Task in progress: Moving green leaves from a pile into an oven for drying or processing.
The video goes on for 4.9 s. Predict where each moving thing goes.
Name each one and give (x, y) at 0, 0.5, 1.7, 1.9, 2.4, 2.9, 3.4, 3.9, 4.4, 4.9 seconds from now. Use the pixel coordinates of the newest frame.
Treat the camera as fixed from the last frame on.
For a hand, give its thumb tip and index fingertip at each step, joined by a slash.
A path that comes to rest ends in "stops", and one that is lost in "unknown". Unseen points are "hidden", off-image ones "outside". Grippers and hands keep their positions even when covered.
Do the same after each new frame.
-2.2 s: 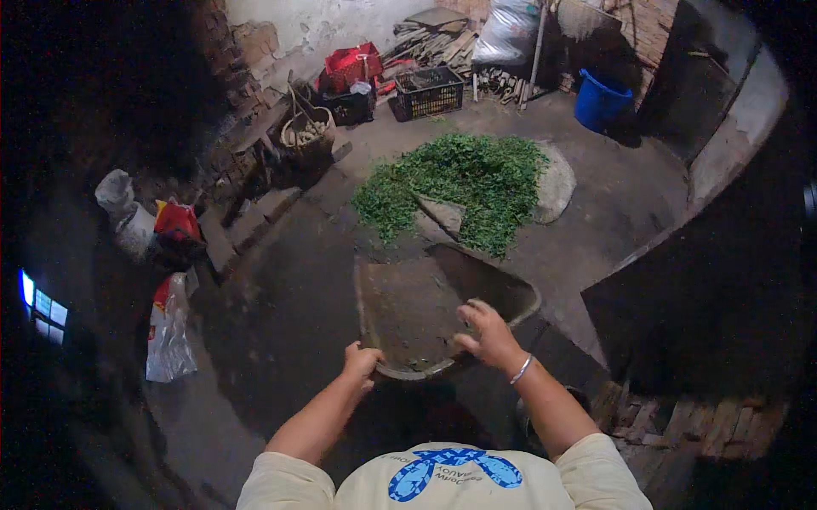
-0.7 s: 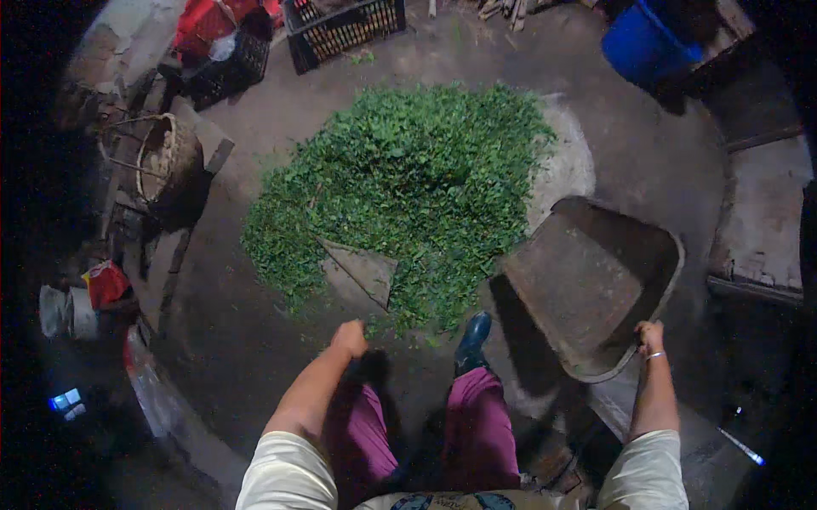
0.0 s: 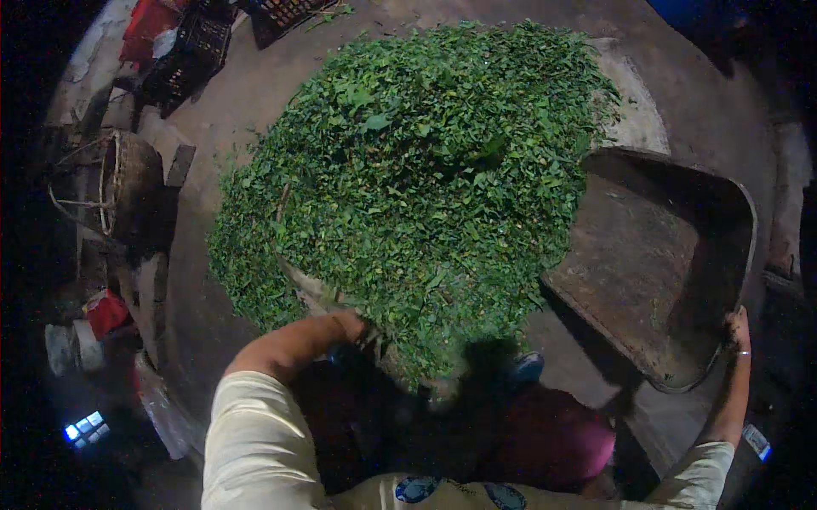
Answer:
large grey-brown scoop tray: (654, 265) (636, 288) (493, 396) (519, 371) (519, 380) (491, 397) (476, 413) (467, 415) (489, 390) (498, 393)
bunch of chopped green leaves: (421, 172) (421, 172) (421, 172) (421, 172) (399, 252) (410, 323) (433, 381) (435, 354) (443, 356) (401, 332)
left hand: (364, 331)/(364, 325) (392, 253)/(381, 246) (374, 395)/(389, 384) (271, 289)/(269, 275) (313, 257)/(312, 234) (354, 374)/(349, 353) (316, 281)/(307, 248) (366, 374)/(360, 346) (221, 283)/(207, 268) (275, 303)/(278, 302)
right hand: (734, 319)/(736, 311) (704, 341)/(707, 332) (566, 436)/(576, 423) (580, 425)/(590, 418) (582, 428)/(596, 419) (549, 441)/(564, 433) (521, 458)/(539, 451) (511, 454)/(528, 444) (556, 441)/(565, 436) (564, 446)/(574, 440)

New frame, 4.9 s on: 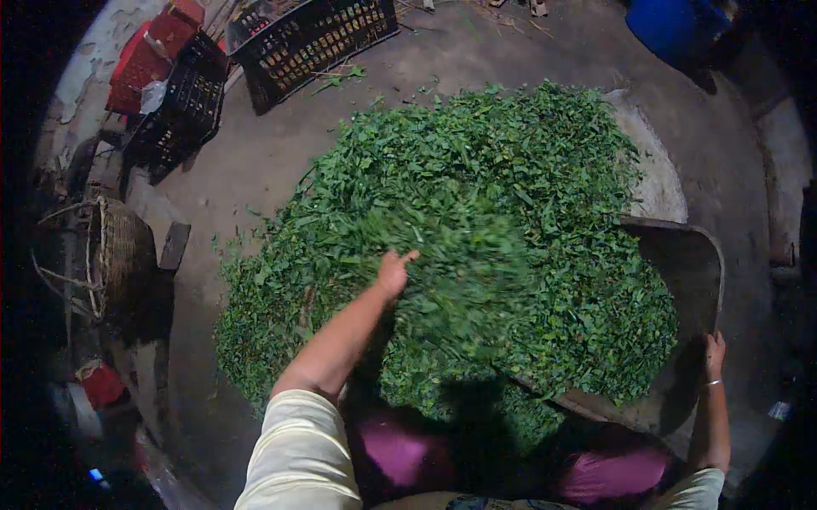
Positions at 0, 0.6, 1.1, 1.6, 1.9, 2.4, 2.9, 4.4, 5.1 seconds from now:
large grey-brown scoop tray: (633, 329) (643, 324) (637, 321) (646, 322) (648, 321) (643, 318) (639, 319) (632, 311) (639, 317)
bunch of chopped green leaves: (530, 293) (599, 310) (602, 316) (593, 312) (612, 310) stops
left hand: (406, 254)/(409, 253) (642, 297)/(616, 267) (439, 351)/(406, 299) (520, 331)/(517, 277) (622, 345)/(617, 296) (501, 236)/(489, 231) (461, 327)/(458, 327) (316, 370)/(314, 376) (379, 267)/(344, 241)

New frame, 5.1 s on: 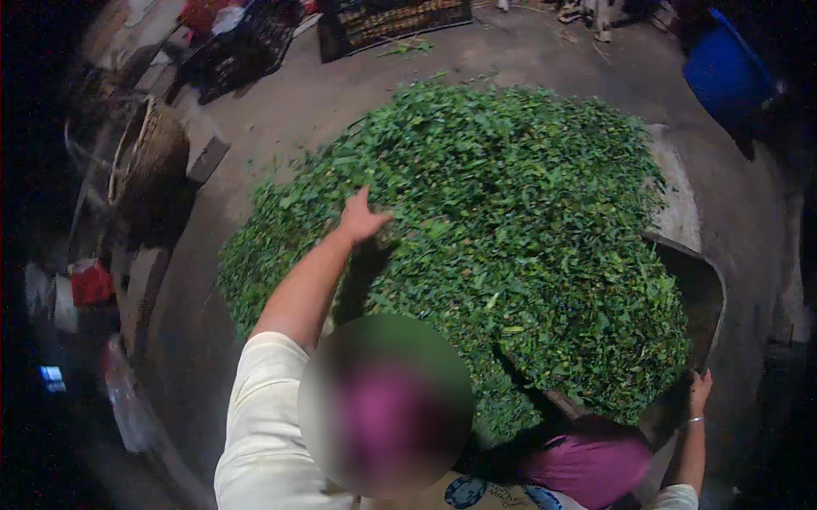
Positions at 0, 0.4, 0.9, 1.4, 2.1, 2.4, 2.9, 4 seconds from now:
large grey-brown scoop tray: (628, 342) (637, 347) (642, 348) (642, 346) (646, 342) (641, 340) (648, 344) (630, 340)
bunch of chopped green leaves: (594, 325) (594, 325) (600, 310) (635, 330) (620, 327) stops
left hand: (389, 217)/(363, 188) (488, 126)/(460, 103) (553, 217)/(517, 210) (701, 327)/(695, 295) (592, 293)/(602, 264) (592, 270)/(584, 240) (650, 278)/(656, 271) (558, 228)/(551, 231)

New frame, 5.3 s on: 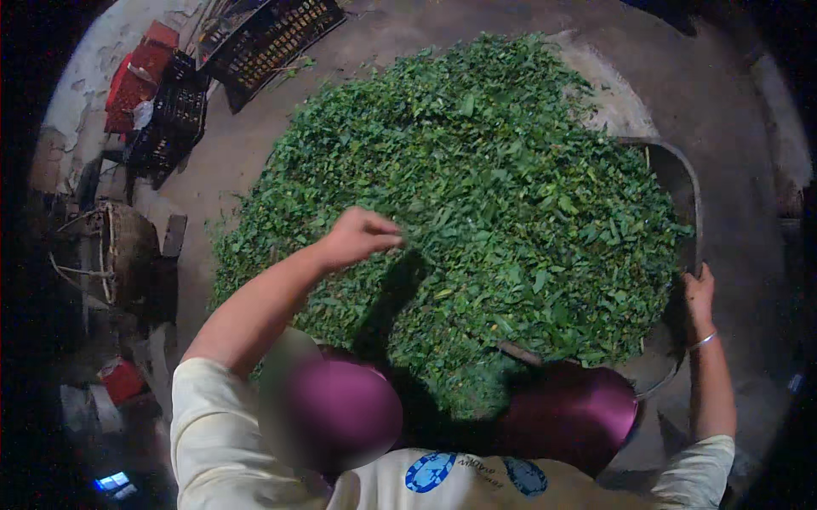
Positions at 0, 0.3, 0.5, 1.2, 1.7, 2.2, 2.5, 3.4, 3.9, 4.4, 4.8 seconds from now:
large grey-brown scoop tray: (605, 261) (603, 261) (603, 261) (629, 262) (605, 261) (612, 266) (604, 262) (618, 261) (596, 261) (596, 267) (599, 287)
bunch of chopped green leaves: (574, 255) (574, 255) (574, 255) (619, 253) (588, 256) (588, 256) (588, 256) (606, 250) (575, 248) (579, 265) (551, 299)
left hand: (392, 237)/(393, 230) (272, 339)/(267, 338) (304, 301)/(302, 287) (626, 268)/(605, 259) (446, 234)/(427, 204) (408, 302)/(385, 260) (453, 175)/(420, 130) (640, 263)/(643, 216) (459, 274)/(453, 266) (458, 297)/(457, 306) (409, 350)/(393, 359)
right hand: (689, 275)/(692, 264) (687, 276)/(689, 265) (692, 274)/(694, 265) (689, 271)/(692, 262) (683, 277)/(688, 263) (699, 277)/(702, 264) (695, 279)/(697, 270) (689, 272)/(693, 267) (688, 271)/(687, 260) (685, 281)/(684, 268) (707, 333)/(704, 316)

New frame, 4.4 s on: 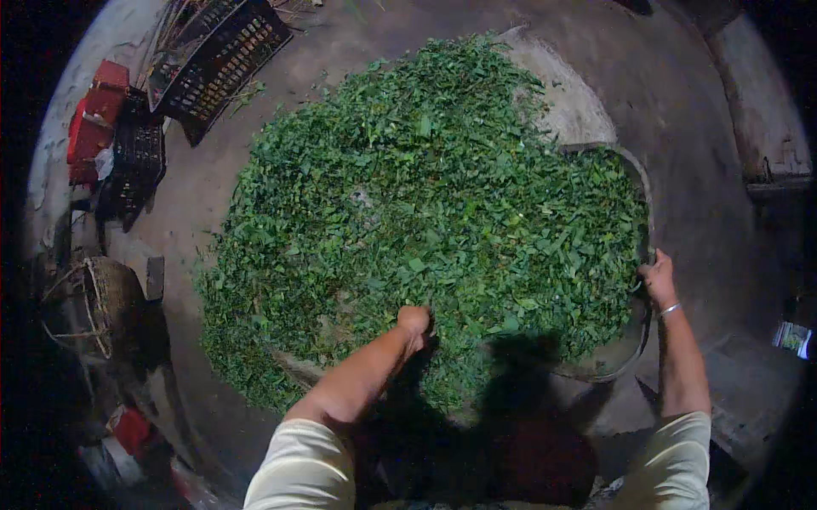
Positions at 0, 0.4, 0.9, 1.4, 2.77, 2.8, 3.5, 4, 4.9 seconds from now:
large grey-brown scoop tray: (539, 265) (507, 315) (445, 305) (417, 269) (502, 211) (503, 195) (458, 238) (471, 188) (471, 188)
bunch of chopped green leaves: (530, 255) (507, 292) (482, 290) (459, 278) (459, 265) (464, 244) (454, 240) (451, 206) (523, 90)
left hand: (416, 307)/(416, 315) (374, 371)/(364, 378) (295, 429)/(285, 443) (223, 377)/(229, 396) (292, 118)/(296, 108) (303, 110)/(306, 102) (408, 123)/(405, 109) (396, 231)/(420, 168) (476, 60)/(496, 30)
right hand: (633, 264)/(632, 252) (656, 315)/(653, 299) (647, 310)/(644, 294) (618, 336)/(619, 320) (500, 407)/(511, 398) (495, 409)/(505, 400) (451, 446)/(458, 441) (503, 332)/(494, 285) (544, 74)/(540, 55)

